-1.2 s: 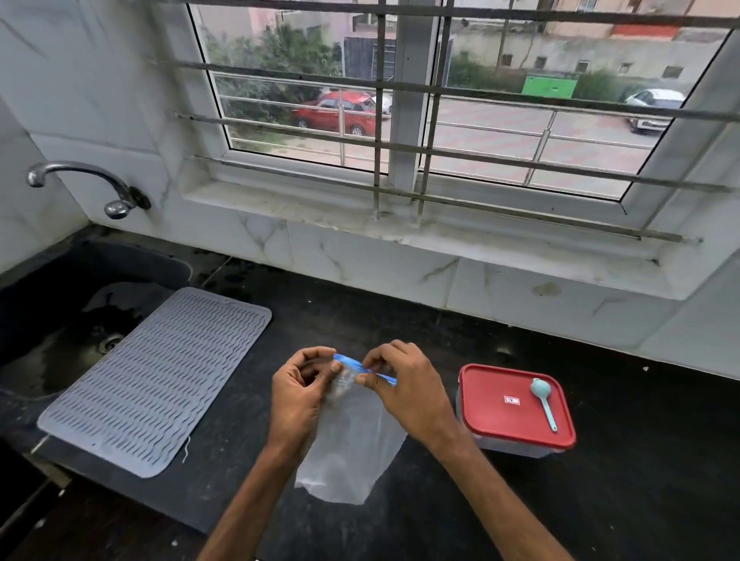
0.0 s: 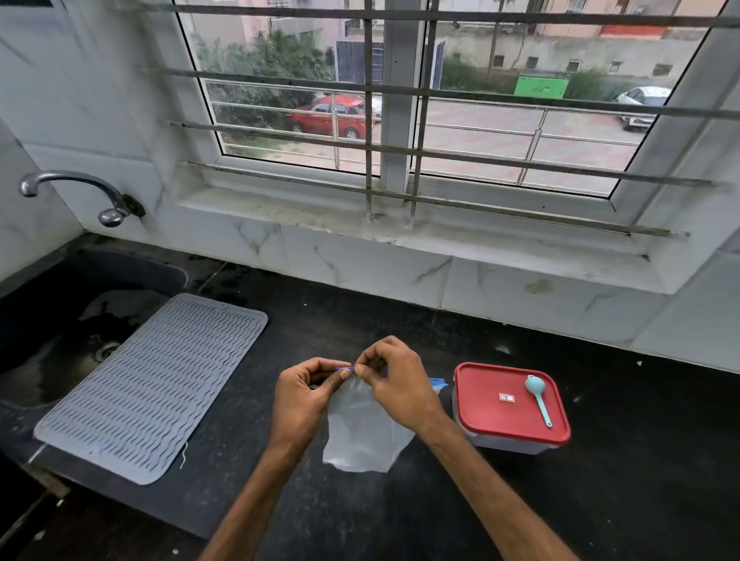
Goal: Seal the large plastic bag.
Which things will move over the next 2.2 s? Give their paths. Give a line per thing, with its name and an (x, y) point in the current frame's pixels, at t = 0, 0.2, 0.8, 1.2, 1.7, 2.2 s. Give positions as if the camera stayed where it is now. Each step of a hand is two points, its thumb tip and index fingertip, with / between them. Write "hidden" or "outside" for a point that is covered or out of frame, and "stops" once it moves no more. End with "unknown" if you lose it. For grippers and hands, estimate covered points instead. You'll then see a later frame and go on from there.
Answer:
clear plastic bag with blue zip seal: (368, 422) (349, 421) (354, 428) (375, 404) stops
left hand: (349, 374)/(350, 366) (334, 369)/(336, 367) (321, 369)/(323, 368) (358, 371)/(373, 338) (372, 394)/(372, 366) (366, 397)/(359, 376)
right hand: (357, 366)/(358, 362) (341, 372)/(346, 376) (397, 380)/(396, 377) (400, 359)/(405, 341) (382, 386)/(396, 364) (380, 396)/(395, 371)

